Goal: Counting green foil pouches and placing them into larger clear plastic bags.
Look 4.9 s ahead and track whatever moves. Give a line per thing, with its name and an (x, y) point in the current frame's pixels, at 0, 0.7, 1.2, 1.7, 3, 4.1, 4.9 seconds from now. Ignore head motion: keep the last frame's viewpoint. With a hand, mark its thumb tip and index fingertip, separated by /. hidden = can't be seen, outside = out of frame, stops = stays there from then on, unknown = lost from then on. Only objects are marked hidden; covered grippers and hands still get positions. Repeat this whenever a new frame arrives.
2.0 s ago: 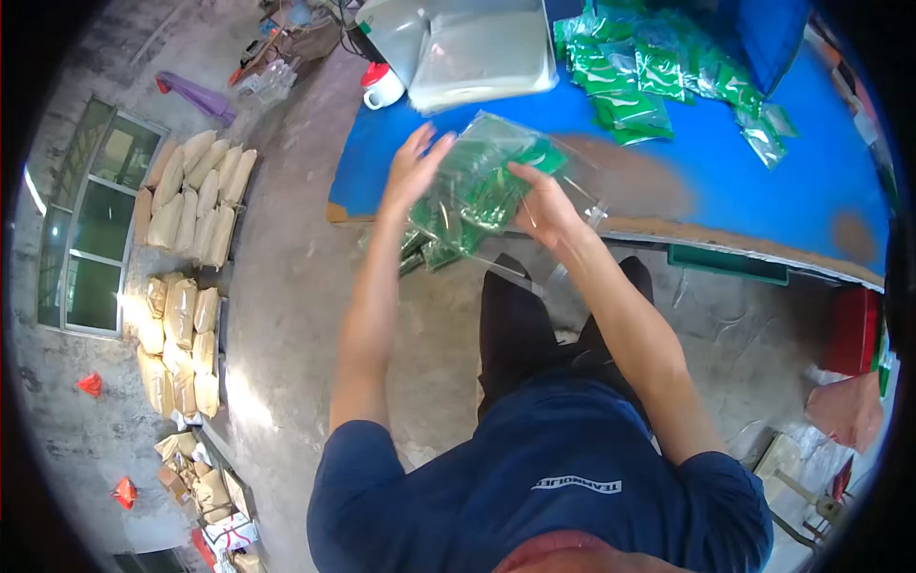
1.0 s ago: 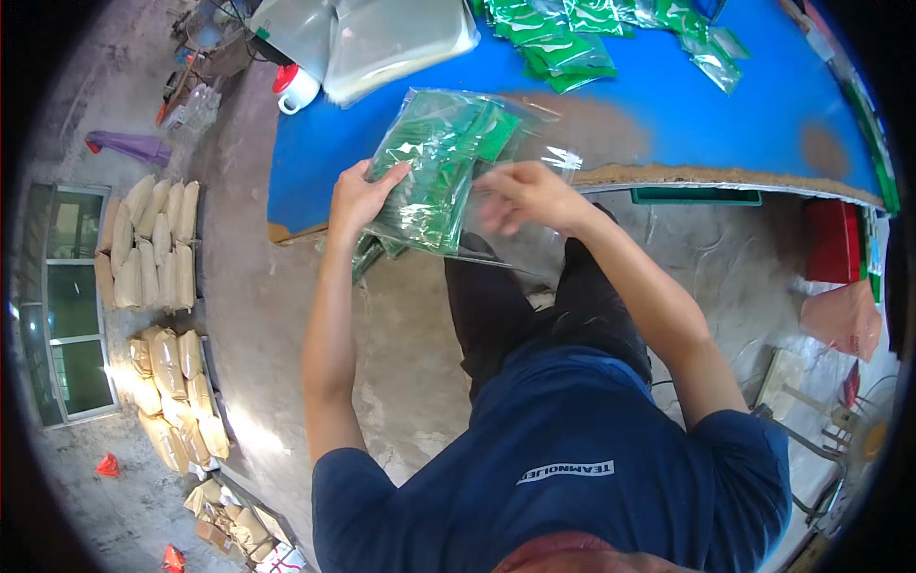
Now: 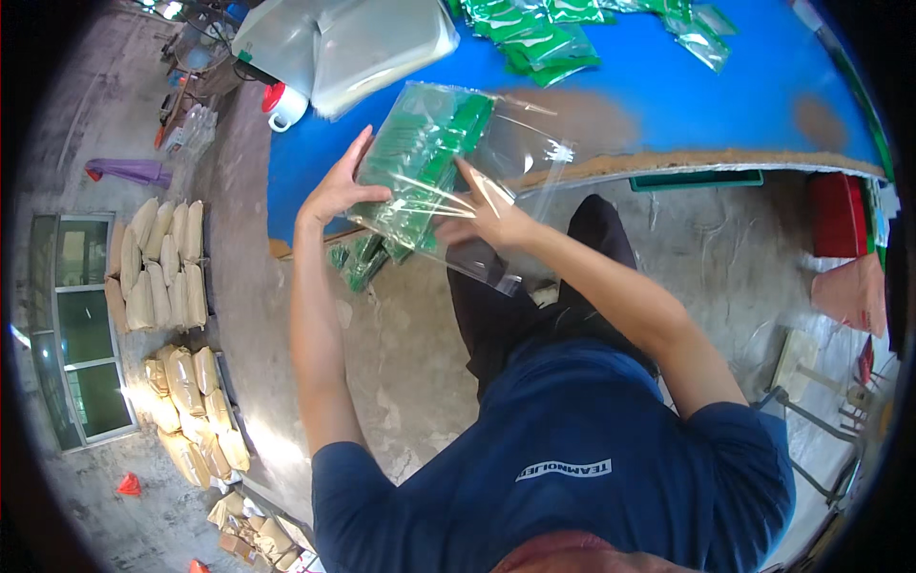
large clear plastic bag of green pouches: (441, 169) (440, 159) (411, 152) (365, 169) stops
bunch of loose green foil pouches: (541, 40) (538, 17) (574, 52) (589, 83) (572, 69) stops
left hand: (394, 191)/(372, 127) (447, 208)/(444, 149) (417, 190)/(412, 138) (420, 209)/(418, 192) (499, 230)/(503, 216) (491, 253)/(480, 231) (490, 242)/(489, 222)
right hand: (455, 205)/(454, 177) (517, 41)/(521, 9) (536, 83)/(546, 39) (580, 111)/(598, 65) (600, 138)/(612, 128) (535, 171)/(537, 120) (533, 188)/(527, 156)

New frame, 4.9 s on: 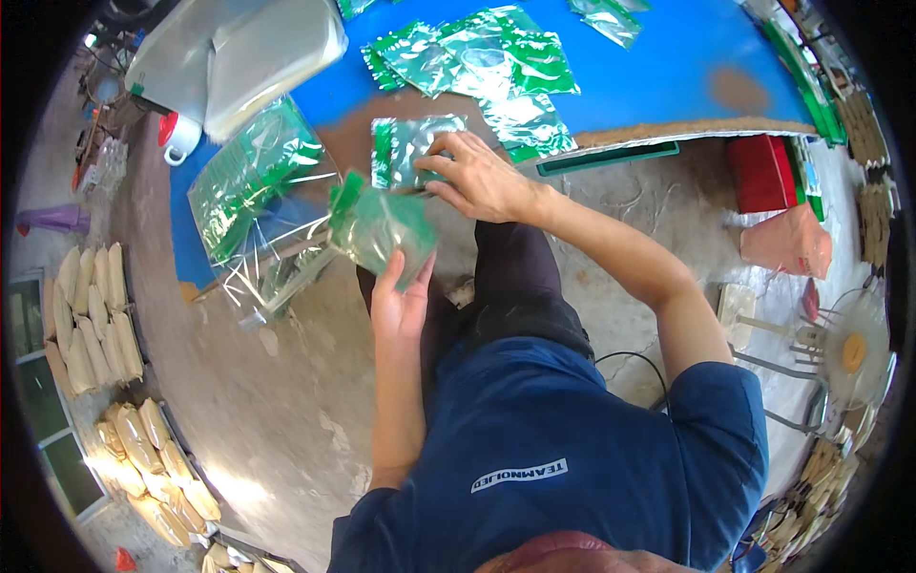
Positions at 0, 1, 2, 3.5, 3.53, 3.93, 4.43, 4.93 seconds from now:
stack of green foil pouches: (381, 232) (427, 191) (390, 216) (377, 216) (380, 215) (379, 222) (384, 228) (388, 237)
left hand: (394, 253)/(392, 232) (435, 211)/(434, 191) (383, 255)/(380, 230) (388, 243)/(380, 219) (390, 241)/(383, 217) (389, 247)/(383, 221) (388, 263)/(396, 223) (387, 276)/(392, 244)
right hand: (433, 191)/(424, 158) (520, 172)/(531, 115) (489, 107)/(495, 101) (429, 178)/(419, 148) (435, 192)/(422, 169) (427, 189)/(424, 165) (430, 188)/(428, 181) (453, 162)/(465, 94)

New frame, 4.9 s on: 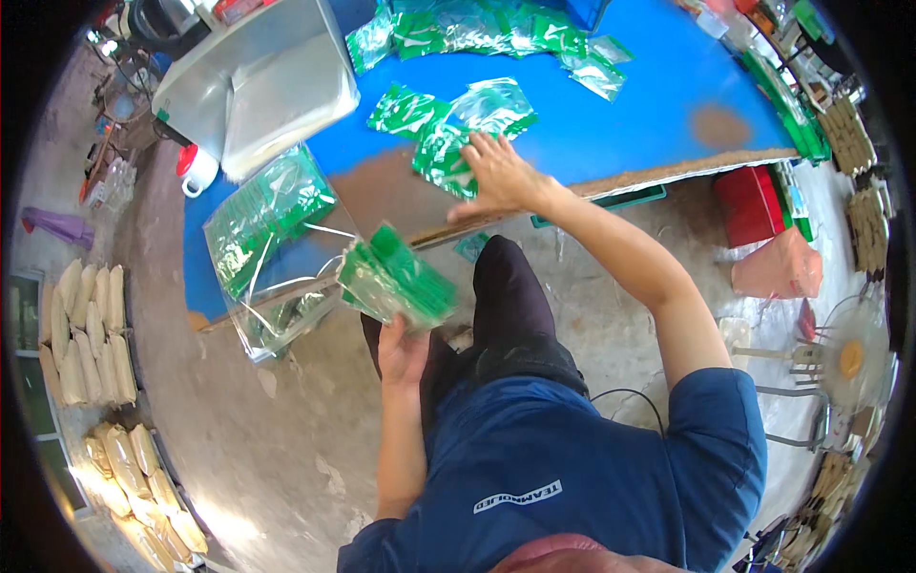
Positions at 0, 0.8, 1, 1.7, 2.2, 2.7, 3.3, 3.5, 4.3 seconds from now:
stack of green foil pouches: (396, 279) (412, 249) (391, 258) (394, 249) (404, 250) (413, 250) (403, 269) (404, 265) (413, 244)
heap of loose green foil pouches: hidden (575, 43) (575, 43) (575, 43) (575, 43) (585, 47) (573, 78) (554, 101) (557, 91)
single green foil pouch: (406, 112) (407, 128) (408, 131) hidden hidden hidden hidden hidden hidden
single green foil pouch: (449, 158) (478, 146) (478, 146) (468, 140) hidden hidden hidden hidden hidden
left hand: (394, 315)/(399, 286) (404, 289)/(403, 263) (388, 312)/(396, 282) (393, 288)/(396, 264) (397, 293)/(398, 270) (410, 294)/(410, 270) (398, 309)/(401, 286) (399, 303)/(402, 279) (412, 284)/(429, 249)
right hand: (459, 210)/(471, 146) (411, 173)/(419, 161) (388, 190)/(382, 164) (435, 164)/(452, 152) (449, 137)/(468, 137) (569, 49)/(581, 37) (536, 103)/(545, 76) (534, 142)/(524, 102) (488, 206)/(482, 209)

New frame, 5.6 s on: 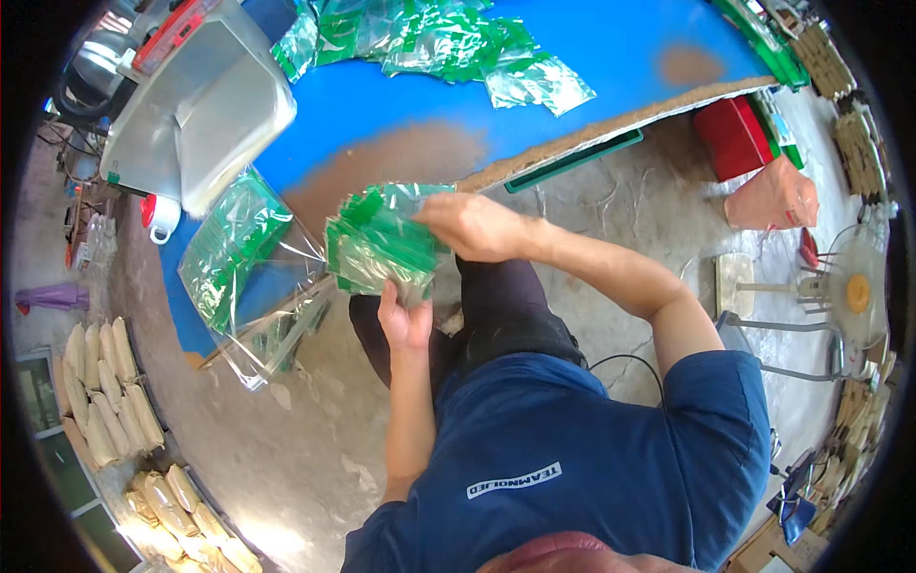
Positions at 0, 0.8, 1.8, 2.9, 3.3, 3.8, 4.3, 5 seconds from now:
stack of green foil pouches: (381, 244) (391, 250) (361, 267) (385, 290) (366, 301) (371, 238) (345, 161) (352, 167)
single green foil pouch: hidden hidden hidden (357, 112) (360, 188) hidden hidden hidden
left hand: (385, 285)/(388, 255) (388, 301)/(396, 262) (366, 309)/(378, 252) (378, 340)/(392, 292) (370, 351)/(372, 303) (382, 285)/(385, 249) (372, 201)/(290, 163) (387, 205)/(318, 155)
right hand: (438, 224)/(425, 201) (495, 151)/(503, 130) (414, 194)/(402, 188) (402, 102)/(400, 73) (369, 242)/(356, 215) (420, 212)/(413, 183) (380, 206)/(368, 126) (383, 211)/(370, 139)

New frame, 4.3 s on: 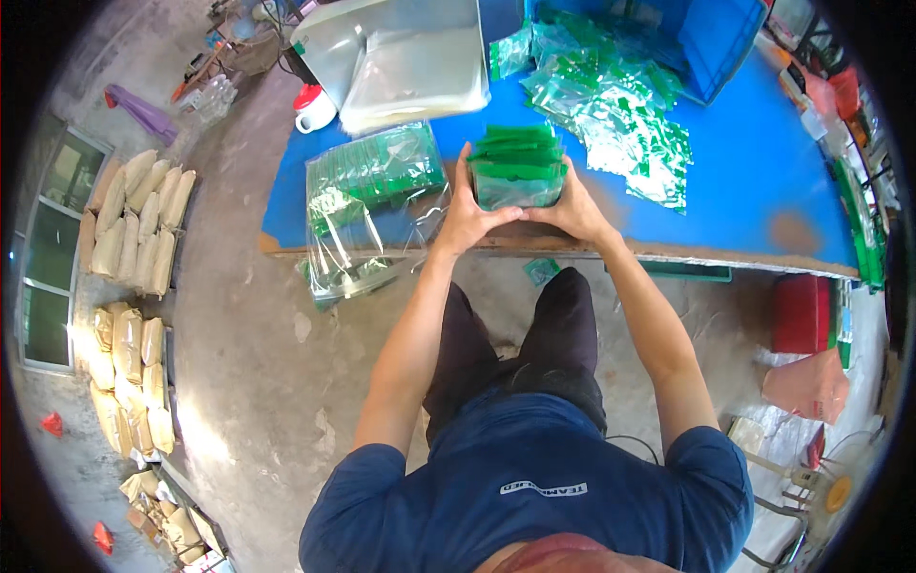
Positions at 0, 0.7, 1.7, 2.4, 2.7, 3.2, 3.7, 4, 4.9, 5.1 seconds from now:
large clear plastic bag of green pouches: (375, 193) (375, 193) (375, 193) (385, 193) (382, 184) (417, 187) (418, 203) (415, 205) (458, 210) (460, 199)
stack of green foil pouches: (515, 168) (516, 176) (520, 276) (550, 185) (558, 176) (466, 204) (438, 186) (422, 191) hidden hidden
left hand: (522, 212)/(469, 141) (528, 222)/(494, 149) (463, 302)/(485, 231) (374, 263)/(362, 226) (352, 239)/(349, 230) (425, 196)/(419, 191) (371, 175)/(352, 153) (359, 172)/(375, 165) (417, 195)/(399, 150) (469, 209)/(472, 163)
right hand: (522, 220)/(544, 152) (522, 225)/(539, 163) (555, 288)/(522, 274) (548, 216)/(591, 170) (554, 206)/(597, 162) (464, 206)/(469, 191) (443, 182)/(454, 171) (434, 165)/(474, 160) (481, 245)/(484, 231) (455, 271)/(454, 257)

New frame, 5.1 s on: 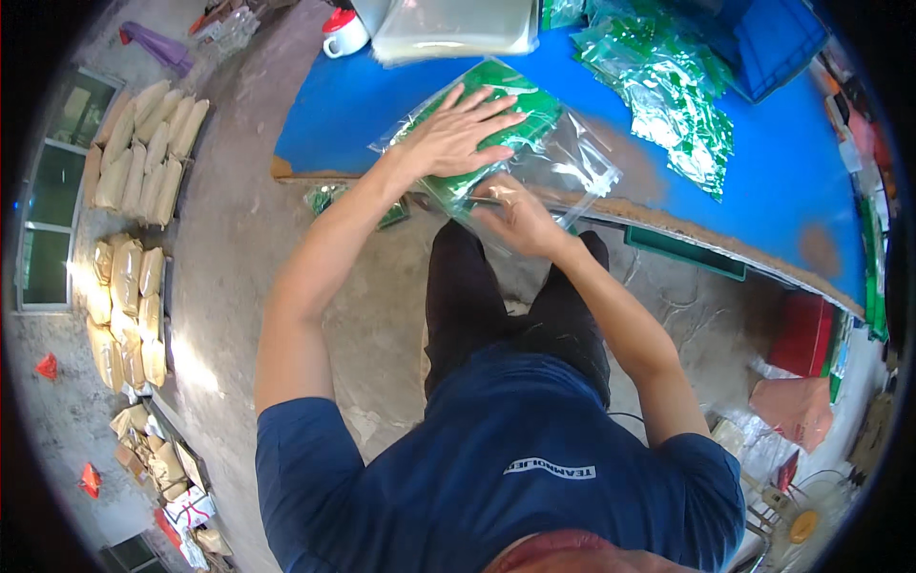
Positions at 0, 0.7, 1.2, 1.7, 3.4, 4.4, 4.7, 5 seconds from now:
large clear plastic bag of green pouches: (494, 140) (473, 144) (474, 146) (440, 150) (490, 144) (473, 143) (475, 57) (505, 110)
left hand: (504, 151)/(512, 105) (425, 252)/(406, 242) (422, 264)/(410, 258) (397, 265)/(386, 260) (455, 126)/(423, 101) (418, 216)/(419, 209) (342, 19)/(350, 19) (375, 48)/(382, 53)
right hand: (480, 214)/(481, 199) (450, 227)/(429, 206) (437, 224)/(410, 194) (389, 217)/(367, 193) (749, 354)/(757, 340) (601, 182)/(594, 175) outside (625, 43)/(626, 47)

